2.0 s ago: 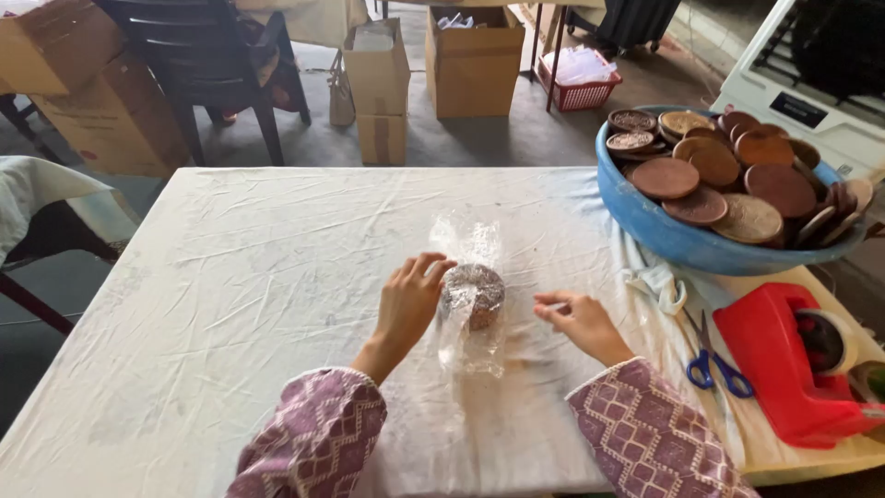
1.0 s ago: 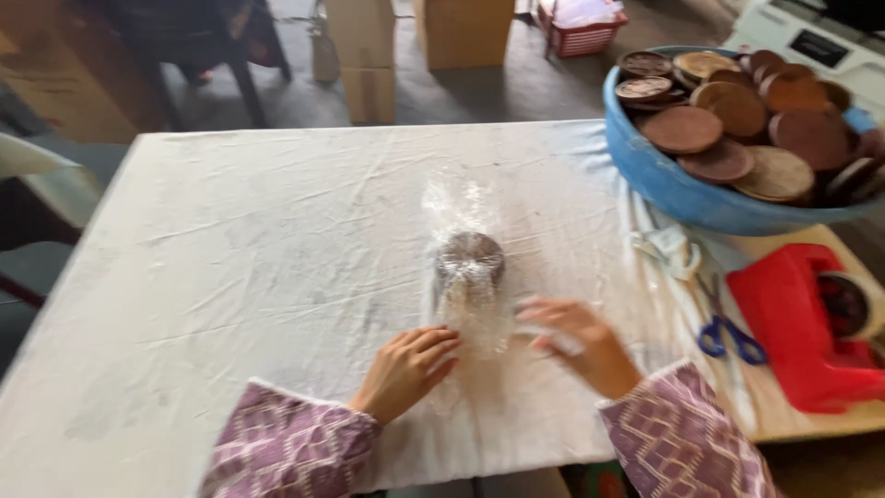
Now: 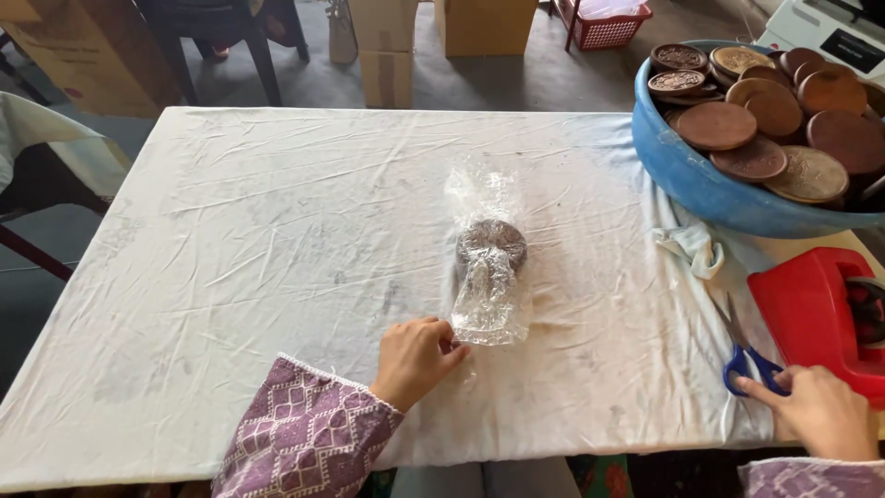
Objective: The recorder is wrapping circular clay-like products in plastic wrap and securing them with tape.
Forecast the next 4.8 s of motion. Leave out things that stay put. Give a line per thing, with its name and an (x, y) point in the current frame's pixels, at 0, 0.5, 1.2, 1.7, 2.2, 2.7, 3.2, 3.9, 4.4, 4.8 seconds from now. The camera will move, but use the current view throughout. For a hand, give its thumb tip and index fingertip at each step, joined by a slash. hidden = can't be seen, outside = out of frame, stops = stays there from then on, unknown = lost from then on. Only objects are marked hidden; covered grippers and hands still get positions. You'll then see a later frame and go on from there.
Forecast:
blue-handled scissors: (741, 351) (621, 385) (510, 341) (510, 344) (498, 342) (495, 343) (486, 338) (496, 347) (495, 353) (490, 353)
left hand: (470, 350)/(448, 350) (456, 335)/(441, 317) (458, 339)/(422, 297) (458, 337)/(419, 291) (461, 337)/(423, 293) (463, 340)/(414, 294) (470, 350)/(412, 300) (436, 314)/(442, 322) (434, 314)/(443, 324) (430, 300)/(429, 302)
right hand: (741, 381)/(790, 390) (634, 399)/(614, 383) (532, 353)/(538, 356) (532, 363)/(544, 364) (515, 358)/(528, 362) (511, 361)/(526, 366) (501, 359)/(515, 365) (509, 369)/(524, 375) (508, 373)/(518, 377) (506, 377)/(515, 380)

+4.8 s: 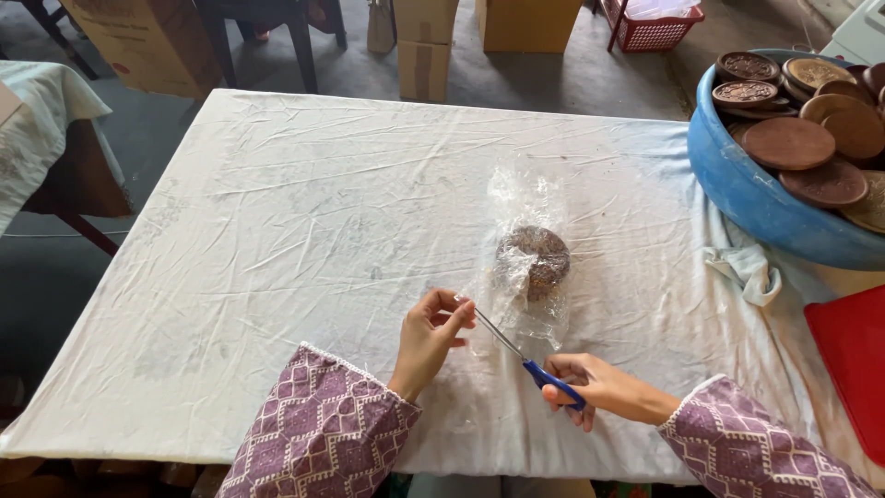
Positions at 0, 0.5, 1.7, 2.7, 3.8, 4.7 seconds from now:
blue-handled scissors: (530, 365) (515, 349) (643, 285) (648, 297) stops
scrap of clear plastic: hidden (479, 352) (487, 352) (562, 294) hidden hidden
left hand: (470, 304)/(467, 306) (473, 315)/(476, 324) (492, 334)/(485, 331) (558, 309)/(565, 297) (542, 281)/(539, 277) (504, 258)/(469, 228)
right hand: (543, 391)/(551, 394) (526, 369)/(540, 382) (657, 315)/(674, 287) (582, 293)/(560, 287) outside outside

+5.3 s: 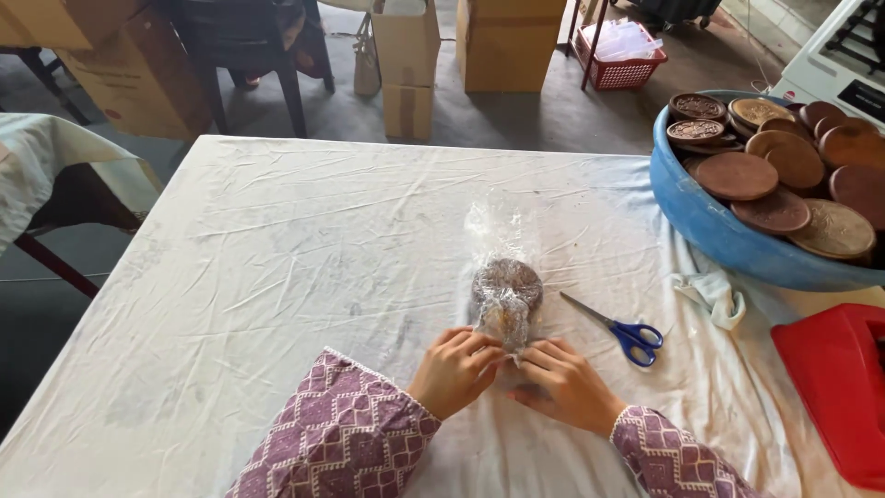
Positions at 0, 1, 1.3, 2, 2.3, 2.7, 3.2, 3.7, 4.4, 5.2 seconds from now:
left hand: (499, 365)/(503, 355) (474, 355)/(492, 343) (478, 362)/(487, 353) (481, 369)/(490, 361) (488, 359)/(490, 352) (492, 351)/(493, 338) (494, 375)/(491, 344) (496, 344)/(485, 342) (500, 359)/(492, 340) (490, 411)/(508, 361)
right hand: (513, 395)/(517, 369) (541, 390)/(513, 352) (534, 371)/(517, 355) (507, 352)/(506, 342) (511, 362)/(503, 348) (516, 375)/(509, 359) (514, 371)/(508, 350) (510, 349)/(516, 331) (516, 360)/(514, 343) (527, 397)/(533, 342)

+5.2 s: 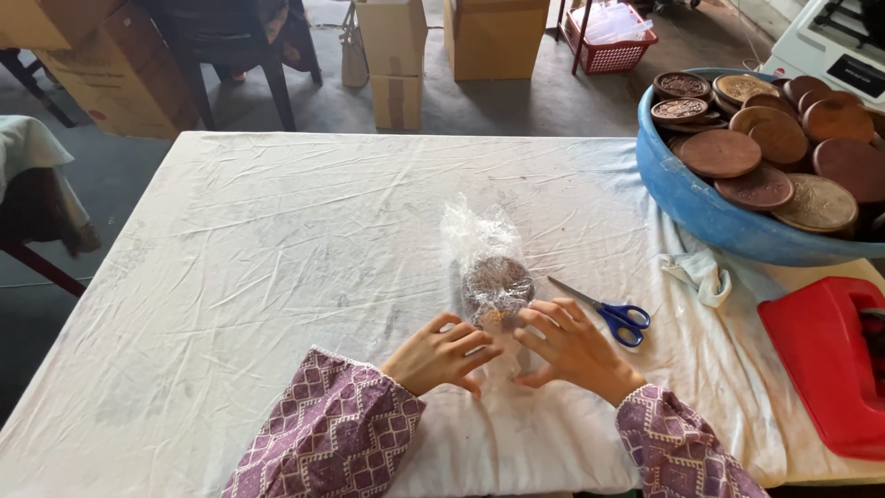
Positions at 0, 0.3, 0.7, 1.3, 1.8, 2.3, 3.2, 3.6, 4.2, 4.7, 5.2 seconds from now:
round brown product in clear plastic wrap: (498, 290) (495, 290) (496, 292) (495, 285) (493, 281) (499, 273) (496, 269) (492, 272) stops
left hand: (480, 396)/(497, 346) (475, 364)/(479, 351) (478, 357)/(485, 328) (491, 313)/(489, 308) (507, 319)/(498, 275) (506, 285)/(500, 278) (495, 268)/(489, 266) (482, 305)/(457, 299) (481, 289)/(473, 274) (472, 302)/(495, 286) (493, 304)/(489, 295)
right hand: (517, 380)/(521, 326) (527, 374)/(512, 331) (529, 349)/(533, 337) (518, 313)/(530, 308) (515, 299)/(526, 297) (525, 293)/(529, 268) (503, 297)/(506, 275) (503, 301)/(504, 279) (505, 302)/(504, 286) (508, 301)/(510, 283) (509, 296)/(520, 281)

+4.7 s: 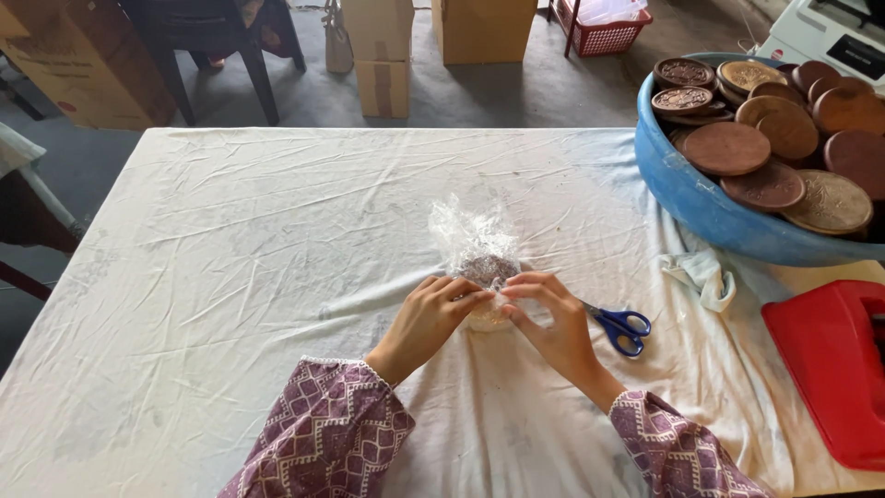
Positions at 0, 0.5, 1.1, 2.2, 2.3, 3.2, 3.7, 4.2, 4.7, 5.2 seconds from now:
piece of clear tape: hidden hidden hidden hidden hidden hidden hidden outside outside (880, 472)
left hand: (469, 310)/(492, 292) (491, 313)/(486, 302) (485, 309)/(491, 293) (488, 306)/(484, 301) stops
right hand: (507, 309)/(508, 291) (507, 301)/(518, 285) (500, 298)/(503, 286) (499, 295)/(498, 290) (498, 295)/(498, 289) outside outside outside outside outside

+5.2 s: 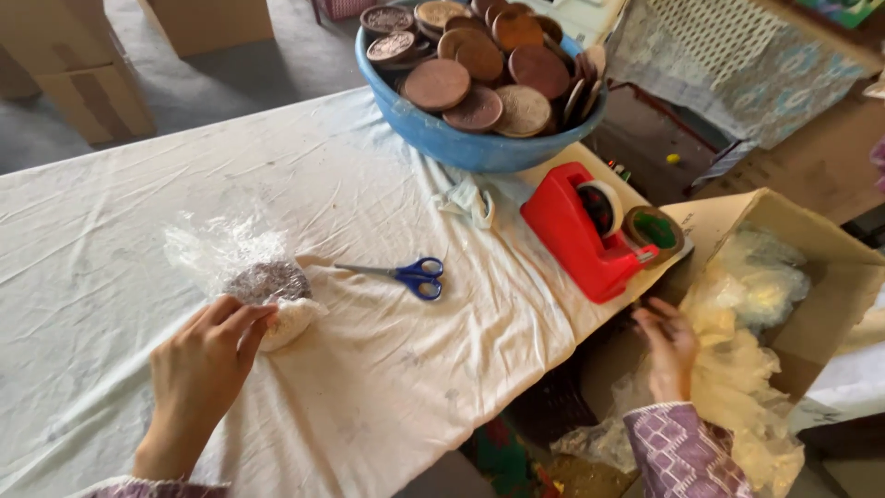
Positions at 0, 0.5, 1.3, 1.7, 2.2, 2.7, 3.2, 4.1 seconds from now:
piece of clear tape: (636, 310) (363, 334) (267, 302) (261, 305) (256, 300) (266, 295) hidden hidden
left hand: (271, 318)/(270, 312) (266, 314)/(267, 306) (256, 311)/(236, 300) (253, 311)/(230, 302) (248, 311)/(238, 311) (253, 320)/(257, 310) (265, 317)/(265, 312) (264, 314)/(266, 308)
right hand: (647, 316)/(654, 302) (373, 338)/(379, 324) (285, 297)/(289, 287) (273, 300)/(283, 273) (267, 298)/(271, 270) (261, 291)/(270, 275) (267, 279)/(266, 253) (267, 291)/(287, 257)

